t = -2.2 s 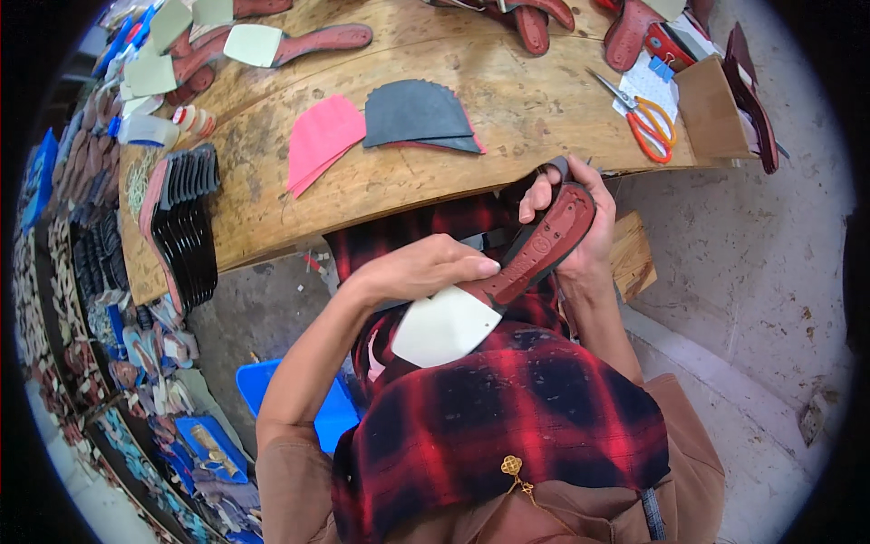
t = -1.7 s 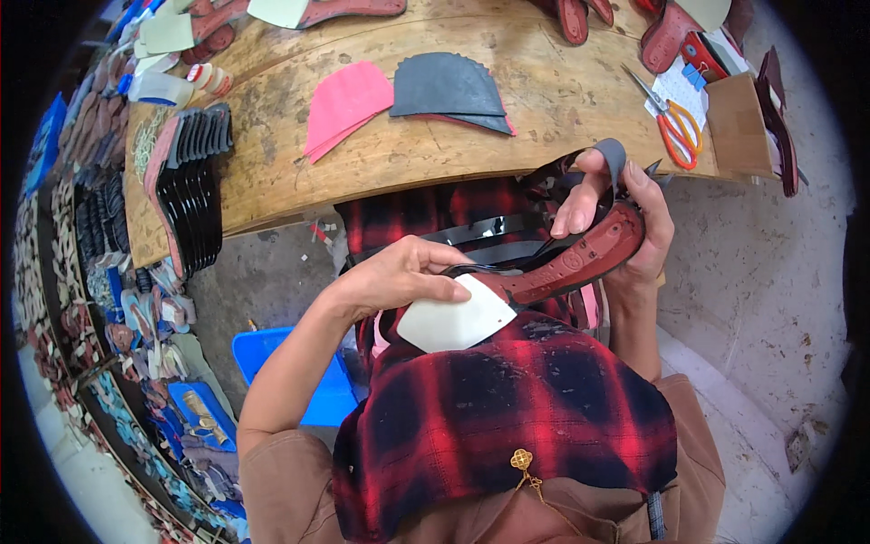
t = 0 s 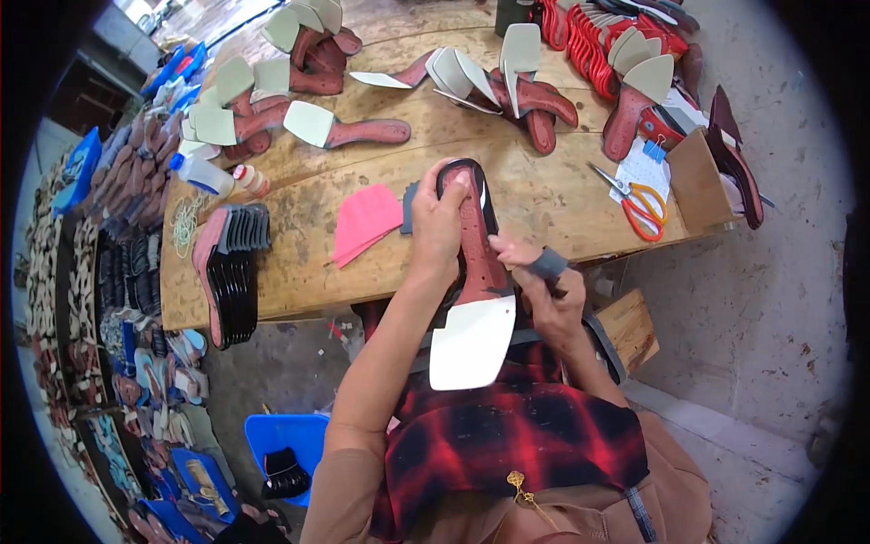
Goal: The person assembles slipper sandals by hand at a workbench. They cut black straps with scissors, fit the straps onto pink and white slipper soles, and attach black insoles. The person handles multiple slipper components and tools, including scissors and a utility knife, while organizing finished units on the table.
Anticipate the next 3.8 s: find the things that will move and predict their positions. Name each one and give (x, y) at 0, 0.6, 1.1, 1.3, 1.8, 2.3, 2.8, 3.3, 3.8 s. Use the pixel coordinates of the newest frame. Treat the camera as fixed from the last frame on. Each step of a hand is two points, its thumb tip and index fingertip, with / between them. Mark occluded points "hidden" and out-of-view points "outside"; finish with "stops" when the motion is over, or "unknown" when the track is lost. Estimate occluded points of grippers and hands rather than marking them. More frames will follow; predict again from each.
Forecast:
red slipper sole with white toe pad: (481, 279) (496, 290) (518, 300) (569, 266) (551, 328) (552, 261) (533, 210) (507, 245) (481, 272)
long black strap: (548, 264) (560, 268) (563, 283) (556, 282) (542, 281) (537, 249) (594, 115) (555, 166) (550, 171)
small black thread snips: hidden hidden hidden hidden (576, 261) (598, 214) (622, 153) (585, 220) hidden
left hand: (469, 179)/(463, 164) (488, 186)/(481, 170) (475, 221)/(483, 214) (480, 259)/(483, 246) (510, 360)/(516, 297) (536, 309)/(532, 241) (524, 272)/(525, 198) (505, 289)/(497, 218) (468, 312)/(485, 242)
right hand: (518, 263)/(507, 249) (528, 271)/(523, 264) (474, 360)/(526, 256) (557, 283)/(572, 216) (559, 261)/(542, 259) (574, 261)/(558, 216) (617, 105)/(598, 101) (580, 188)/(564, 199) (506, 230)/(492, 232)

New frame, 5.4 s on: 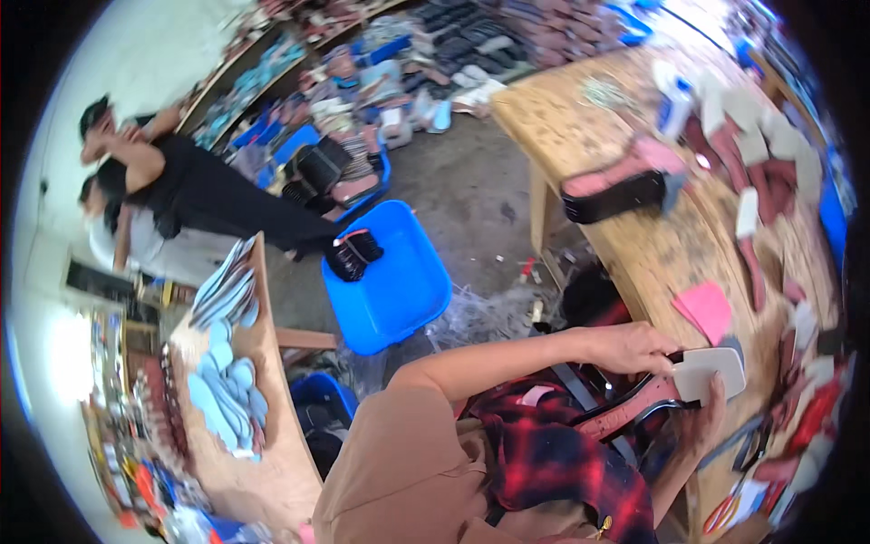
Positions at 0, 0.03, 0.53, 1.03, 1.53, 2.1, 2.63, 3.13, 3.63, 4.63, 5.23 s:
red slipper sole with white toe pad: (662, 392) (655, 382) (632, 296) (668, 265) (676, 237) (707, 313) (685, 297) (697, 369) (692, 392) (721, 367) (666, 358)
small black thread snips: hidden hidden hidden hidden (664, 380) hidden hidden hidden hidden hidden (704, 407)
dark gray toe cover piece: (726, 359) (726, 359) (726, 359) (726, 359) (726, 359) (726, 359) (732, 350) (729, 345) (732, 356) (750, 373) (675, 387)
left hand: (668, 362)/(659, 366) (662, 359)/(651, 358) (631, 273)/(623, 276) (663, 242)/(660, 226) (694, 260)/(691, 251) (716, 278)/(726, 297) (683, 284)/(689, 291) (693, 390)/(689, 379) (687, 406)/(694, 386) (710, 396)/(712, 381) (670, 378)/(670, 373)
right hand: (709, 380)/(699, 360) (705, 369)/(693, 350) (673, 295)/(663, 293) (661, 302)/(659, 295) (676, 339)/(681, 327) (692, 368)/(677, 372) (715, 372)/(724, 367) (708, 371)/(715, 366) (781, 370)/(778, 366) (736, 408)/(745, 403) (697, 390)/(698, 386)

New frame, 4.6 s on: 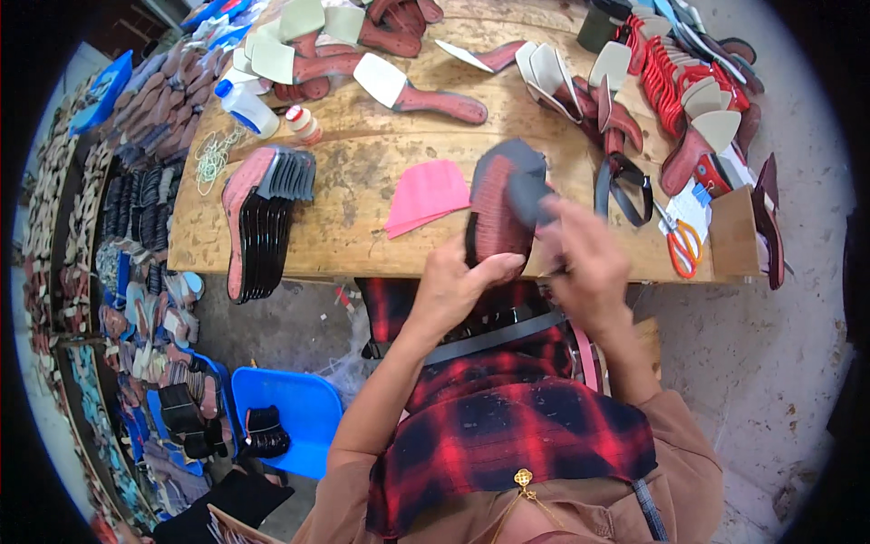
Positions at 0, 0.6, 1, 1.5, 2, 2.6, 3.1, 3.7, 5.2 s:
red slipper sole with white toe pad: (498, 224) (446, 277) (428, 317) (448, 321) (465, 313) (462, 324) (290, 213) (243, 194) hidden
dark gray toe cover piece: (527, 197) (487, 279) (485, 265) (490, 264) (475, 256) (468, 262) (333, 154) (277, 168) hidden
stack of black-edged soles: (262, 218) (262, 218) (262, 218) (262, 218) (262, 218) (262, 218) (262, 218) (262, 218) (284, 292)
left hand: (513, 260)/(507, 241) (466, 287)/(468, 277) (421, 304)/(428, 294) (439, 327)/(441, 310) (459, 327)/(464, 310) (472, 314)/(463, 282) (311, 275)/(276, 252) (279, 225)/(241, 214) (218, 322)/(257, 272)
right hand: (554, 236)/(556, 224) (508, 258)/(508, 251) (511, 251)/(512, 256) (514, 256)/(505, 253) (508, 261)/(495, 262) (493, 271)/(496, 275) (531, 213)/(503, 223) (410, 227)/(399, 236) (299, 271)/(298, 261)

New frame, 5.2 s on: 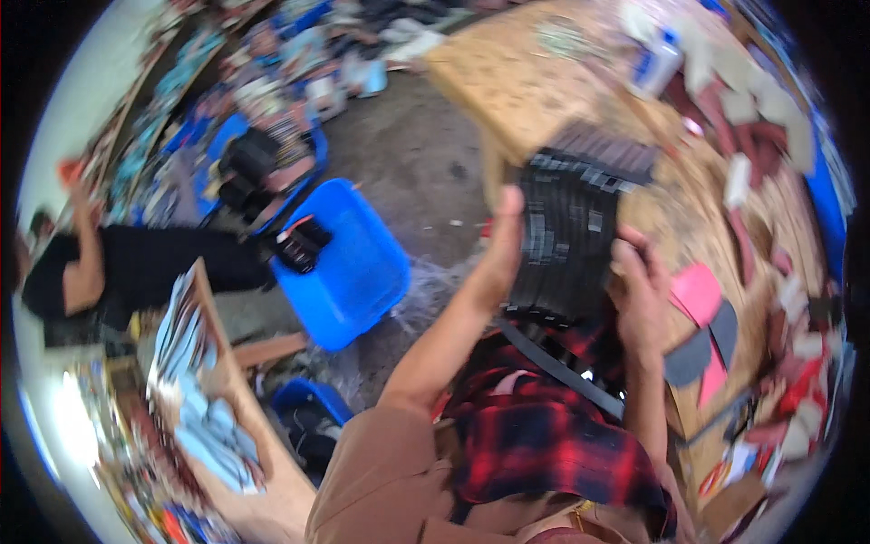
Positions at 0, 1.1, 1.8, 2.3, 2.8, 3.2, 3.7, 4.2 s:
red slipper sole with white toe pad: hidden (526, 213) (526, 213) (535, 151) (533, 65) (538, 59) (586, 56) (607, 149)
stack of black-edged soles: (571, 231) (573, 243) (573, 244) (577, 180) (561, 94) (580, 96) stops
left hand: (502, 184)/(574, 191) (504, 219)/(566, 214) (512, 226)/(560, 217) (532, 171)/(561, 171) (550, 73)/(547, 87) (550, 92)/(515, 63) (585, 111)/(558, 64) (688, 290)/(690, 254)
right hand: (621, 247)/(617, 233) (594, 267)/(619, 265) (574, 267)/(621, 253) (570, 241)/(608, 217) (645, 340)/(639, 338) (658, 362)/(652, 357) (684, 391)/(679, 383) (721, 373)/(723, 367)

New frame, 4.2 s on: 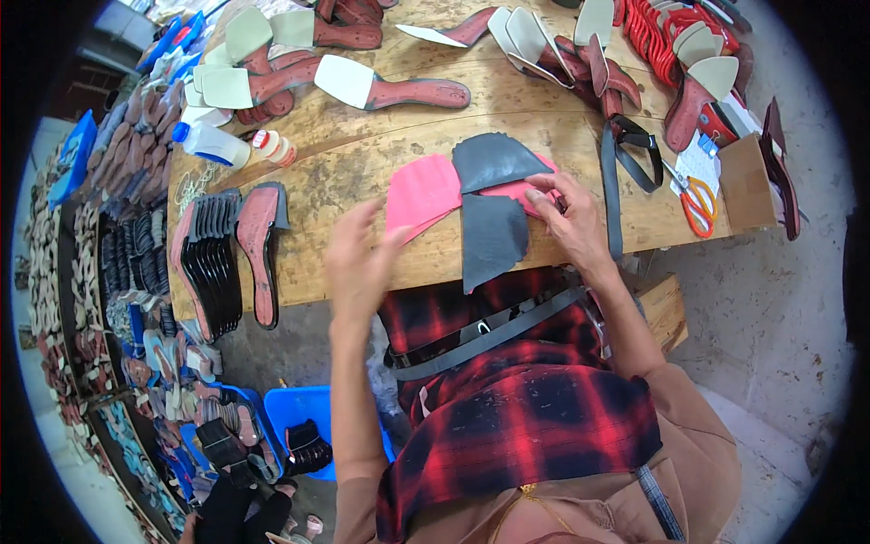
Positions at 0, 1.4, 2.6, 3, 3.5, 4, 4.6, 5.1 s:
long black strap: (624, 150) (624, 150) (624, 150) (624, 150) (624, 150) (624, 150) (614, 134) (635, 139)
small black thread snips: hidden (594, 225) (526, 243) (554, 159) hidden hidden hidden hidden
dark gray toe cover piece: (492, 238) (443, 239) (404, 282) (466, 257) (527, 183) (495, 191) stops
thin stack of dark gray toe covers: (495, 160) (534, 211) hidden hidden hidden hidden hidden hidden
stack of pink toe covers: (421, 193) (421, 193) (421, 193) (421, 193) (431, 182) (390, 226) (375, 237) (375, 237)
single pink toe cover piece: hidden (496, 250) (491, 247) (526, 182) hidden hidden hidden hidden
left hand: (395, 226)/(365, 204) (441, 238)/(428, 221) (384, 283)/(383, 260) (452, 258)/(449, 230) (450, 194)/(416, 166) (410, 253)/(387, 214) (600, 147)/(583, 109) (637, 177)/(635, 152)
right hand: (534, 196)/(538, 183) (564, 224)/(565, 216) (510, 247)/(526, 227) (547, 168)/(557, 134) (541, 183)/(558, 164) (539, 174)/(552, 143) (649, 137)/(652, 144) (656, 151)/(655, 167)

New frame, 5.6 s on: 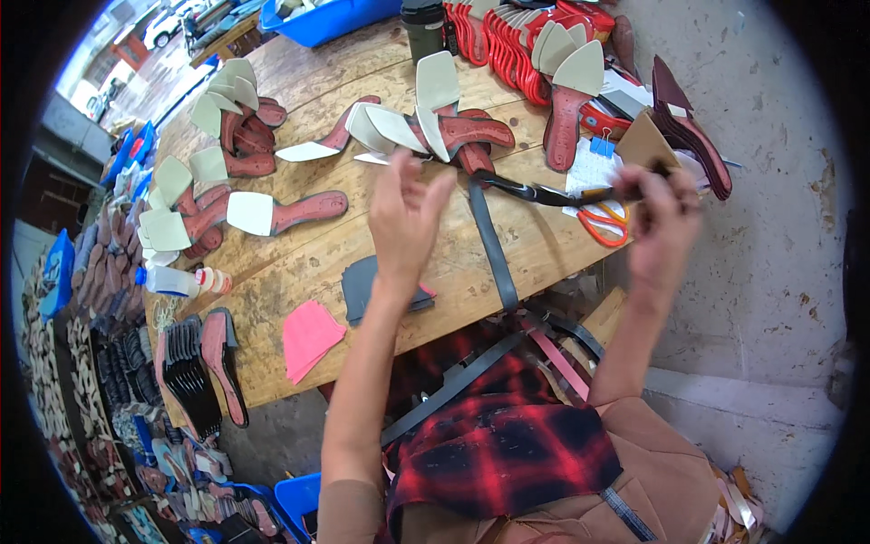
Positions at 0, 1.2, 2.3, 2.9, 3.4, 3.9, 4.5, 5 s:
long black strap: (523, 192) (537, 245) (406, 279) (374, 334) hidden hidden (480, 291) (446, 277)
red slipper sole with white toe pad: (462, 132) (291, 102) (270, 329) (377, 377) (387, 353) (448, 306) (414, 334) (469, 386)
left hand: (452, 178)/(419, 160) (249, 147)/(253, 139) (189, 294)/(195, 288) (294, 338)/(302, 327) (325, 312)/(328, 299) (410, 390)/(385, 316) (395, 375)/(430, 363) (441, 468)/(416, 387)
right hand: (651, 182)/(653, 179) (542, 231)/(539, 238) (383, 257)/(381, 253) (368, 329)/(373, 326) (386, 311)/(387, 305) (423, 291)/(412, 275) (546, 215)/(542, 222) (466, 362)/(449, 361)

